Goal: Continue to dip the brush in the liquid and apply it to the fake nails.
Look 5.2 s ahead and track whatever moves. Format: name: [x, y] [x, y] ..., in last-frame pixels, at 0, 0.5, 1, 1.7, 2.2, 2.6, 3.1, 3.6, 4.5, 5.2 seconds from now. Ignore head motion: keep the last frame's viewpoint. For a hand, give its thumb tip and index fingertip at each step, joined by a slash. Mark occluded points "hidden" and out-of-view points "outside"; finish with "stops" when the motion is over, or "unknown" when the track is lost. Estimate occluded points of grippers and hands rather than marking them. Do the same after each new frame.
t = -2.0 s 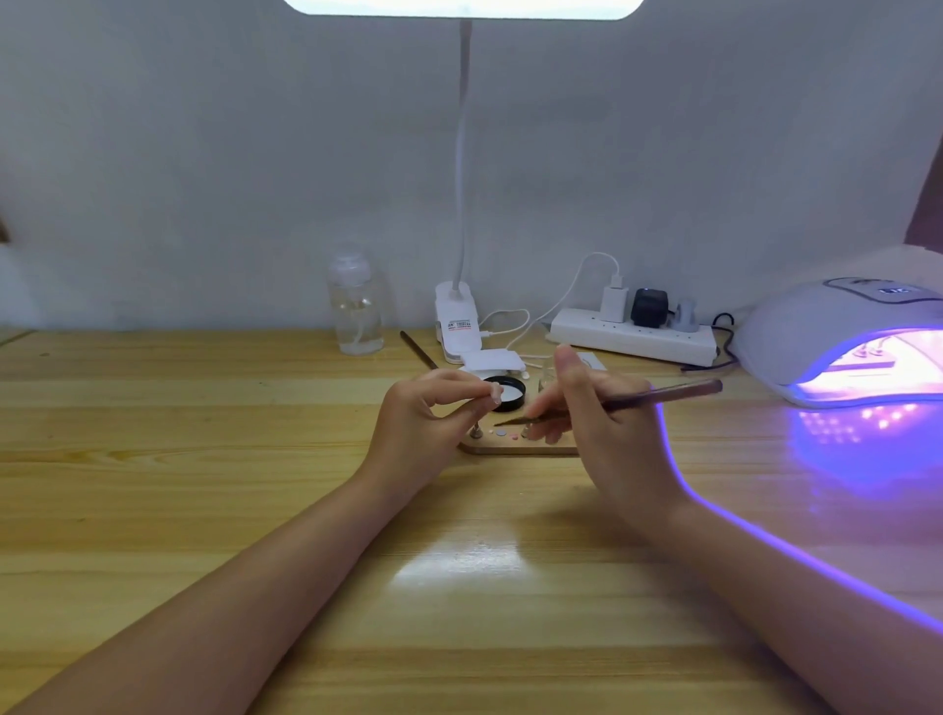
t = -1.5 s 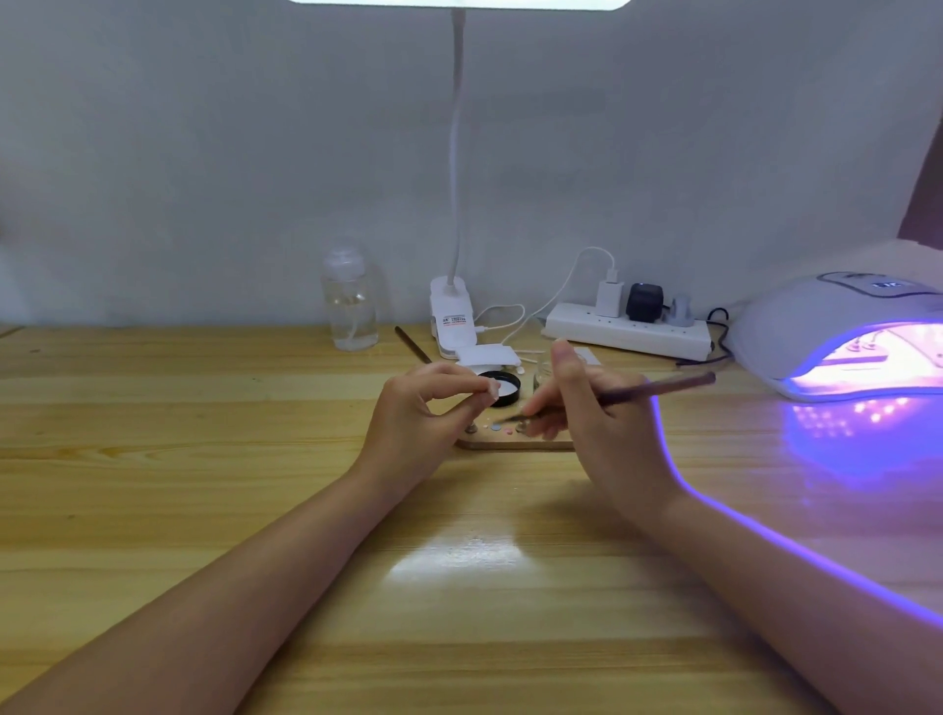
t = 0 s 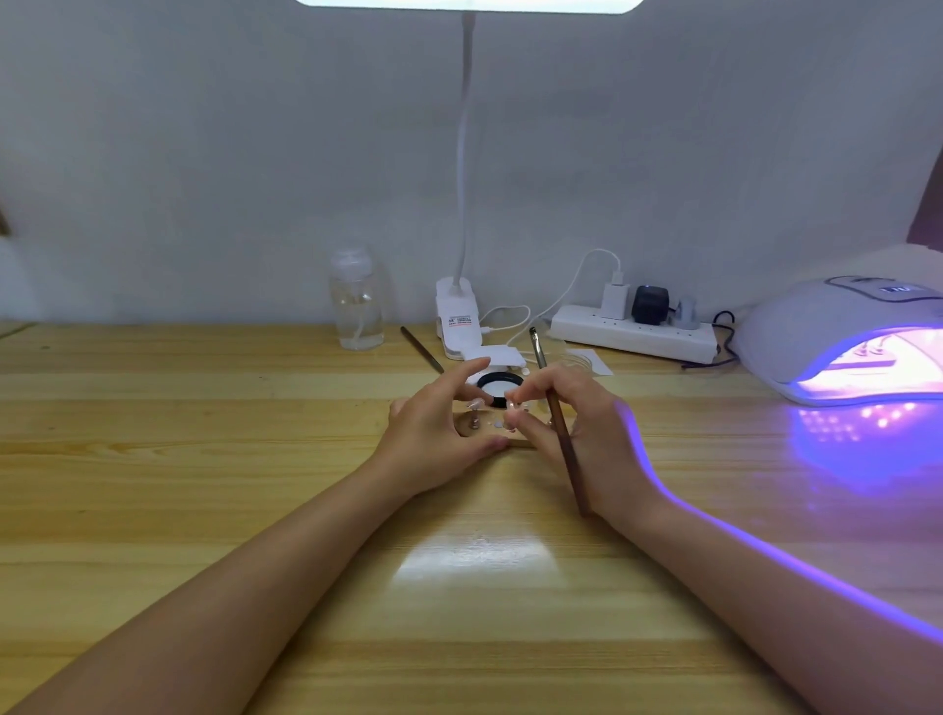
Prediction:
brown-handled nail brush: [558, 422] [558, 423] [576, 417] [566, 424] [603, 395] [622, 301] [614, 305] [672, 302] [614, 393] [611, 383]
fake nail on small metal holder: [531, 421] [531, 421] [531, 421] [524, 404] [503, 389] [496, 386] [497, 384] [498, 383] [499, 389] [501, 391]
left hand: [512, 432]/[491, 351] [525, 441]/[509, 363] [524, 441]/[508, 366] [530, 419]/[531, 381] [503, 401]/[509, 386] [498, 396]/[504, 375] [500, 396]/[506, 381] [498, 397]/[505, 383] [493, 395]/[504, 373] [499, 397]/[506, 374]
right hand: [501, 411]/[512, 399] [502, 412]/[513, 400] [507, 422]/[531, 395] [508, 414]/[515, 391] [551, 351]/[531, 351] [575, 281]/[581, 321] [569, 290]/[593, 325] [645, 269]/[647, 314] [570, 333]/[526, 384] [569, 321]/[529, 378]

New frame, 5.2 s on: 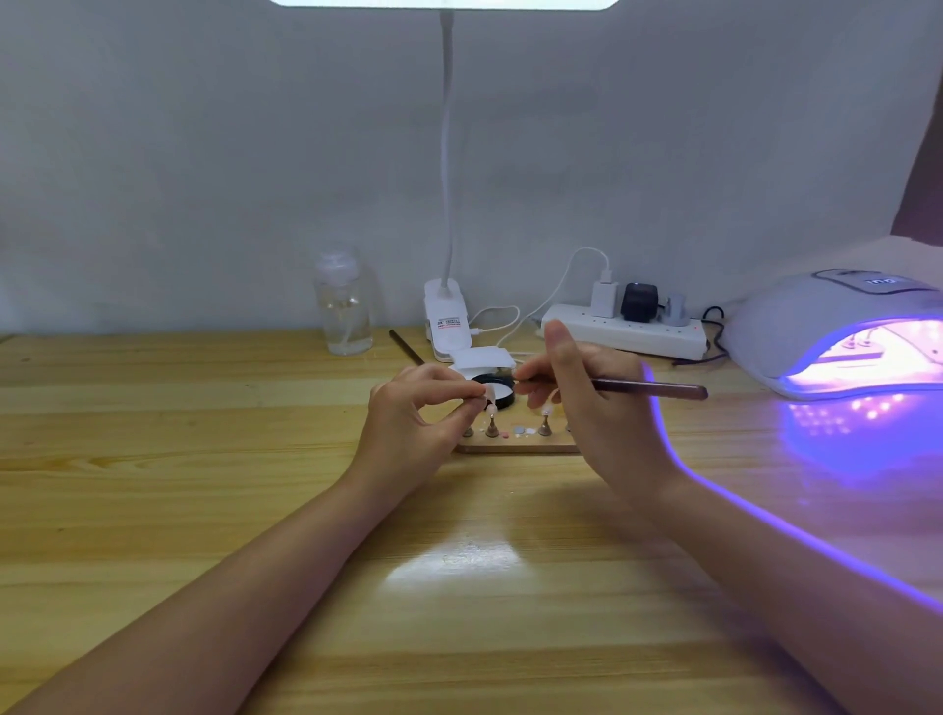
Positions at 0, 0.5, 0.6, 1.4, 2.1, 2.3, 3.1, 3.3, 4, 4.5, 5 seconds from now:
brown-handled nail brush: [598, 383] [602, 378] [601, 378] [605, 378] [607, 375] [603, 379] [627, 391] [611, 393] [599, 396] stops
left hand: [487, 400]/[494, 376] [488, 399]/[496, 374] [488, 401]/[496, 375] [487, 402]/[496, 373] [487, 402]/[496, 372] [488, 401]/[497, 373] [485, 400]/[481, 395] [487, 401]/[483, 396] [485, 404]/[485, 397] stops
right hand: [554, 321]/[515, 380] [561, 317]/[517, 376] [559, 319]/[517, 391] [559, 322]/[519, 377] [563, 316]/[521, 385] [556, 321]/[514, 388] [567, 333]/[534, 372] [548, 340]/[520, 373] [543, 341]/[512, 397] [548, 342]/[515, 397] [550, 337]/[513, 396]

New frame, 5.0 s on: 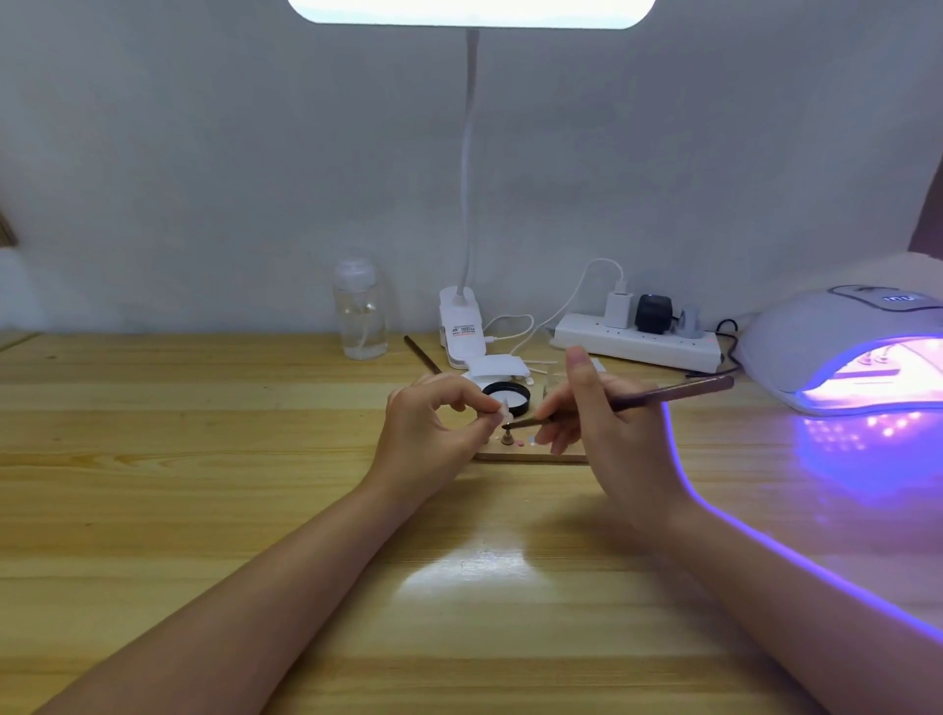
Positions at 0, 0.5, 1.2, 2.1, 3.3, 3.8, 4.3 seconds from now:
brown-handled nail brush: [619, 402] [619, 404] [619, 403] [641, 403] [631, 404] [621, 408] [621, 411]
left hand: [504, 413]/[502, 413] [503, 411]/[502, 404] [506, 413]/[501, 409] [501, 406]/[507, 385] [500, 408]/[504, 379] [503, 408]/[514, 392] [506, 411]/[513, 387]
right hand: [572, 349]/[532, 406] [568, 350]/[529, 405] [570, 348]/[530, 404] [591, 341]/[553, 387] [573, 349]/[537, 401] [567, 358]/[531, 409] [565, 360]/[530, 407]

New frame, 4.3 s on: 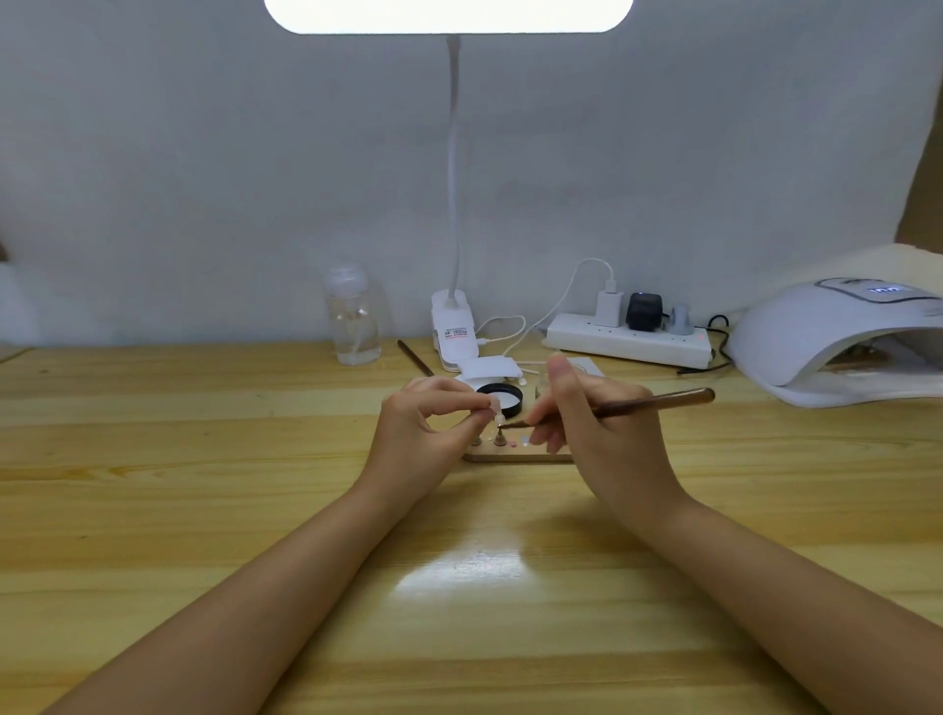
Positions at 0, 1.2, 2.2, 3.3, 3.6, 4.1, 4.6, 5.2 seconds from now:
brown-handled nail brush: [607, 410] [615, 408] [567, 425] [592, 429] [585, 437] [562, 439] [641, 310] [619, 315]
fake nail on small metal holder: [491, 408] [486, 403] [501, 406] [524, 430] stops
fake nail on small metal holder: [551, 432] [551, 432] [551, 432] [551, 432] [550, 426] [515, 416] [497, 406] [494, 403]
left hand: [496, 412]/[503, 388] [495, 408]/[496, 385] [515, 424]/[515, 391] [512, 443]/[485, 382] [514, 441]/[488, 382] [516, 429]/[521, 417] [499, 419]/[504, 402] [500, 416]/[503, 403]
right hand: [550, 360]/[518, 407] [556, 352]/[517, 393] [498, 410]/[505, 394] [536, 427]/[551, 407] [538, 433]/[545, 413] [501, 420]/[513, 394] [589, 291]/[599, 318] [577, 298]/[599, 338]

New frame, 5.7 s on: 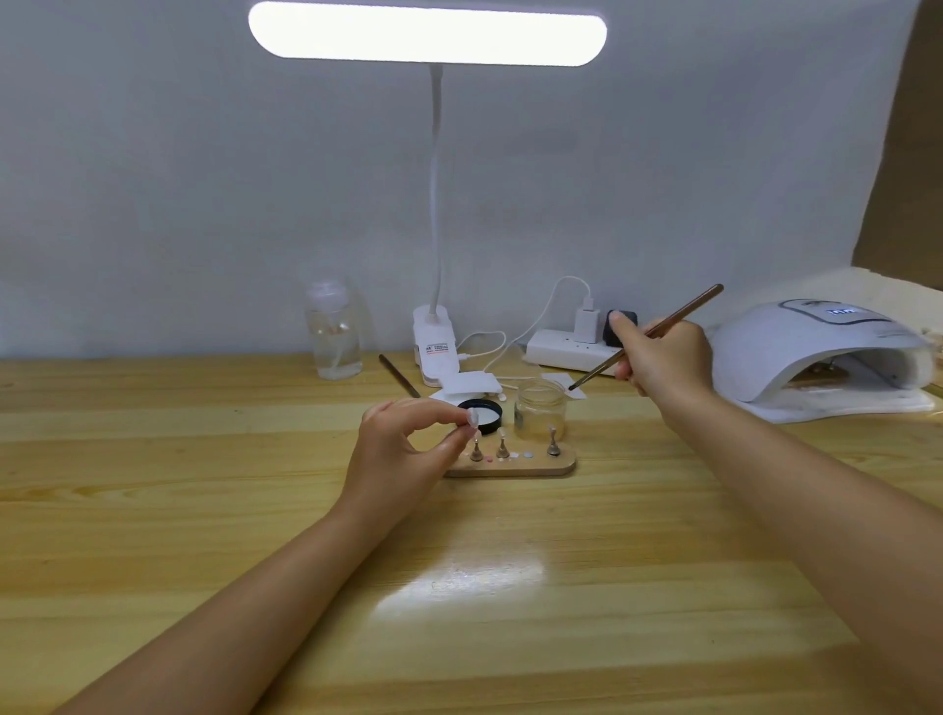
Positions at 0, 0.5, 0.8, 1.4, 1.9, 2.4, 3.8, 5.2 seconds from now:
brown-handled nail brush: [645, 338] [610, 428] [585, 436] [589, 428] [584, 431] [585, 430] [591, 423] [582, 429]
right hand: [617, 306]/[619, 343] [561, 371]/[521, 417] [536, 383]/[500, 431] [537, 375]/[503, 423] [530, 381]/[497, 426] [532, 378]/[500, 419] [544, 370]/[510, 433] [529, 375]/[496, 416]

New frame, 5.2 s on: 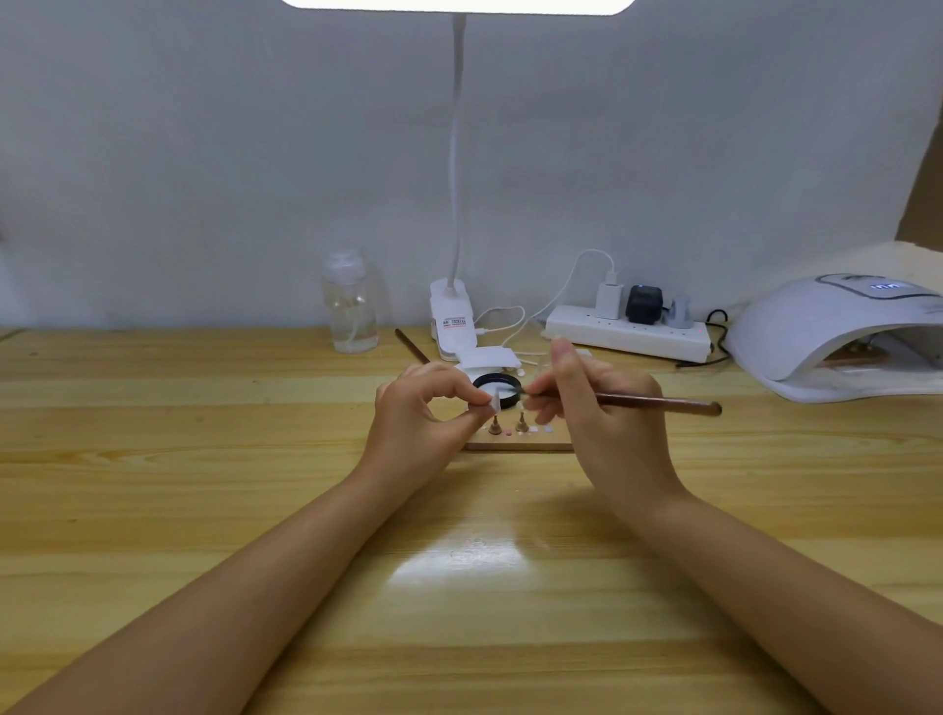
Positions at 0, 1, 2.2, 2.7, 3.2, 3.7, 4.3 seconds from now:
left hand: [498, 405]/[494, 400] [495, 406]/[490, 401] [488, 397]/[495, 367] [493, 398]/[498, 367] [494, 400]/[497, 373] [493, 402]/[502, 383] [506, 409]/[510, 391]
right hand: [555, 342]/[519, 386] [557, 338]/[518, 383] [564, 344]/[524, 379] [557, 339]/[518, 400] [554, 345]/[518, 406] [569, 333]/[523, 393] [580, 329]/[540, 366]

